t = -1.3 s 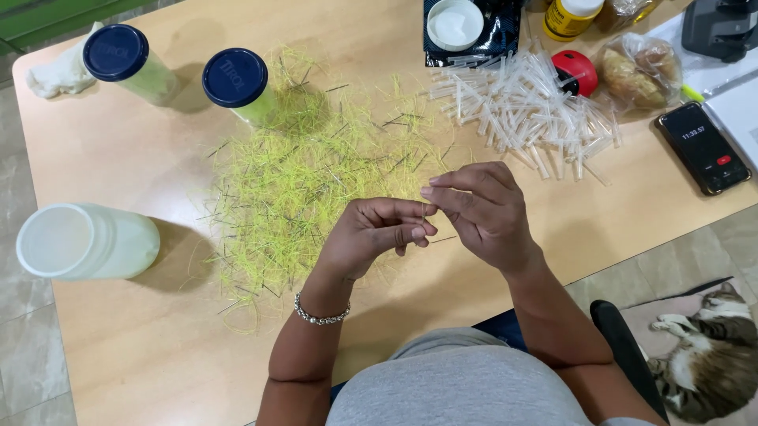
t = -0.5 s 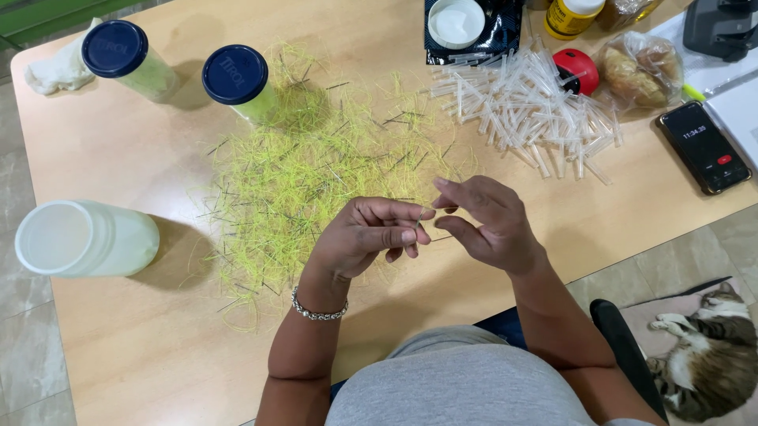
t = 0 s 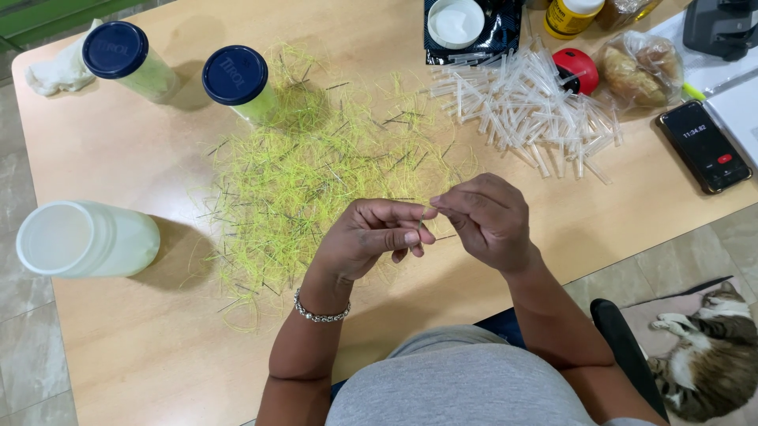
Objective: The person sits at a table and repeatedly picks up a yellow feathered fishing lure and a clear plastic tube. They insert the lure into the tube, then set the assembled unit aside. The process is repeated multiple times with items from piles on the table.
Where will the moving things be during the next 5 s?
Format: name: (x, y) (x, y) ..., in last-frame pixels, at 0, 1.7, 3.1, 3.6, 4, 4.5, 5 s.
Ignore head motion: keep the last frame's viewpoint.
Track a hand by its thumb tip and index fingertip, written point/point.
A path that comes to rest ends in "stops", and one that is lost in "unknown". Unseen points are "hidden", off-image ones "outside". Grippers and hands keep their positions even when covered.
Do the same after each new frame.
needle lure with yellow thread: (424, 225) (355, 159) (409, 199) (405, 198) (417, 175) (377, 164) (422, 199)
left hand: (416, 239)/(427, 213) (355, 164)/(347, 139) (411, 215)/(404, 177) (413, 208)/(402, 175) (400, 186)/(417, 170) (383, 175)/(383, 164) (421, 221)/(426, 193)

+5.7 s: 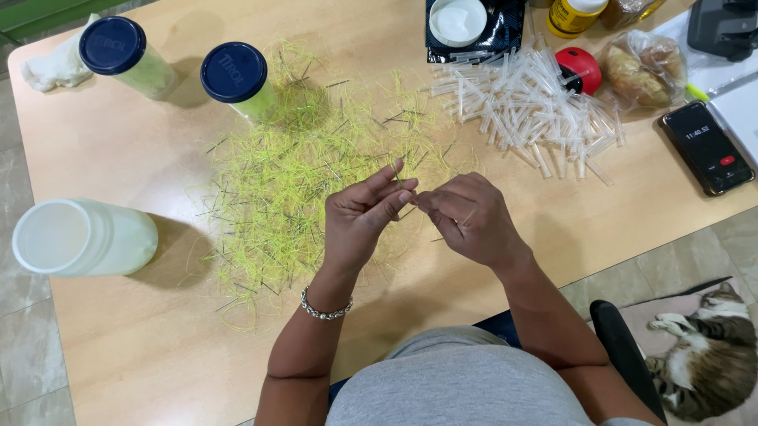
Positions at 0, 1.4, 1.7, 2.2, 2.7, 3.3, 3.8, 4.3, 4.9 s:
needle lure with yellow thread: (406, 189) (425, 193) (438, 221) (443, 220) (425, 198) (443, 194) (429, 192) (435, 211) (441, 206)
left hand: (408, 199)/(398, 165) (417, 205)/(421, 179) (434, 231)/(445, 208) (437, 236)/(449, 211) (427, 210)/(423, 177) (431, 202)/(446, 194) (429, 204)/(429, 177) (432, 225)/(440, 201) (435, 216)/(439, 195)
right hand: (422, 200)/(419, 204) (483, 192)/(476, 183) (457, 194)/(429, 205) (442, 211)/(444, 207) (428, 232)/(433, 229) (466, 237)/(460, 242) (493, 203)/(486, 194) (449, 205)/(444, 186) (448, 200)/(448, 195)

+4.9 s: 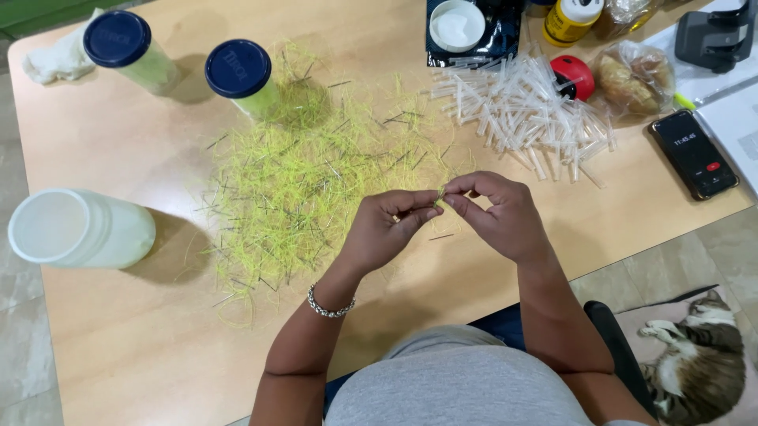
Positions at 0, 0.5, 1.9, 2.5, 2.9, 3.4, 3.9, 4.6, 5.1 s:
needle lure with yellow thread: (441, 202) (441, 199) (427, 221) (436, 200) (436, 198) (441, 197) (462, 203) (494, 191) (488, 180)
left hand: (434, 212)/(438, 191) (433, 209)/(437, 206) (426, 224)/(428, 191) (431, 201)/(432, 197) (428, 202)/(427, 196) (430, 201)/(429, 198) (471, 207)/(472, 207) (496, 187)/(498, 186) (492, 184)/(487, 183)
right hand: (447, 196)/(448, 191) (442, 208)/(448, 200) (431, 224)/(433, 224) (446, 194)/(446, 193) (448, 192)/(447, 192) (436, 220)/(447, 174) (466, 207)/(475, 219) (490, 198)/(493, 174) (502, 181)/(500, 173)

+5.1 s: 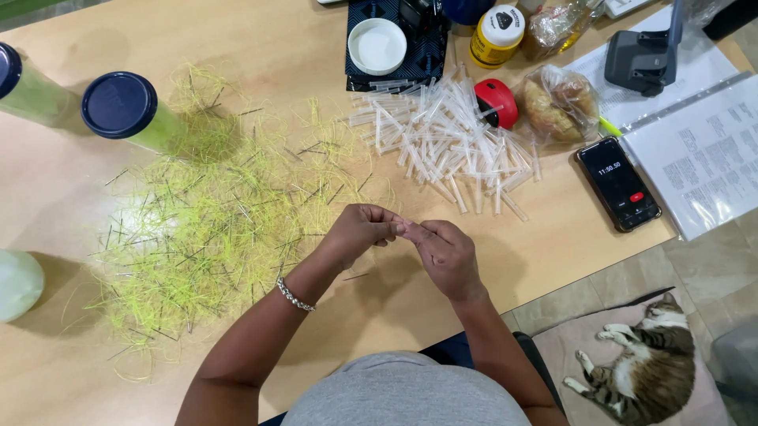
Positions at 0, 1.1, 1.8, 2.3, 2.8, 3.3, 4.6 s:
needle lure with yellow thread: (396, 226) (421, 211) (424, 224) (384, 315) (348, 359) (341, 358) (337, 337)
clear plastic tube: hidden hidden (385, 240) (359, 319) (335, 358) (325, 331) (331, 338)
left hand: (402, 230)/(401, 226) (390, 126)/(391, 121) (374, 249)/(388, 236) (353, 325)/(367, 310) (328, 363)/(340, 351) (297, 323)/(292, 319) (329, 338)/(329, 323)
right hand: (407, 230)/(403, 222) (423, 207)/(421, 207) (426, 220)/(425, 224) (388, 308)/(388, 308) (354, 353)/(356, 351) (349, 355)/(349, 353) (342, 335)/(346, 336)

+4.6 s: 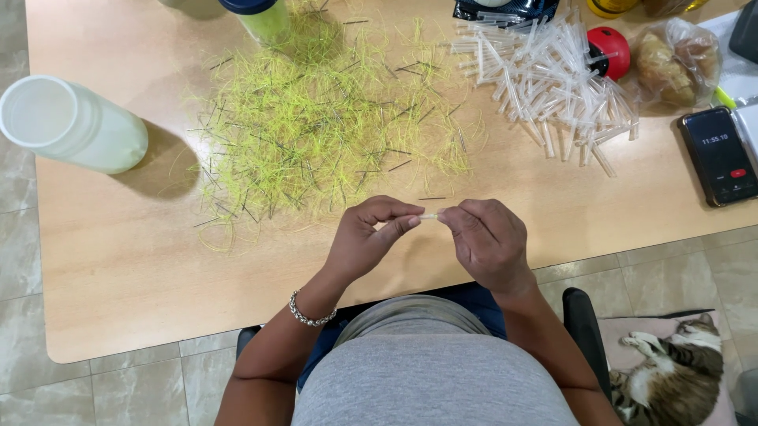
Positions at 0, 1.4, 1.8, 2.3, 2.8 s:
left hand: (419, 221)/(421, 207) (418, 223)/(420, 222) (416, 226)/(417, 223) (425, 224)/(427, 216) (420, 228)/(423, 227)
right hand: (445, 209)/(446, 213) (427, 220)/(426, 219) (426, 230)/(430, 208) (444, 222)/(442, 214) (431, 230)/(432, 219)

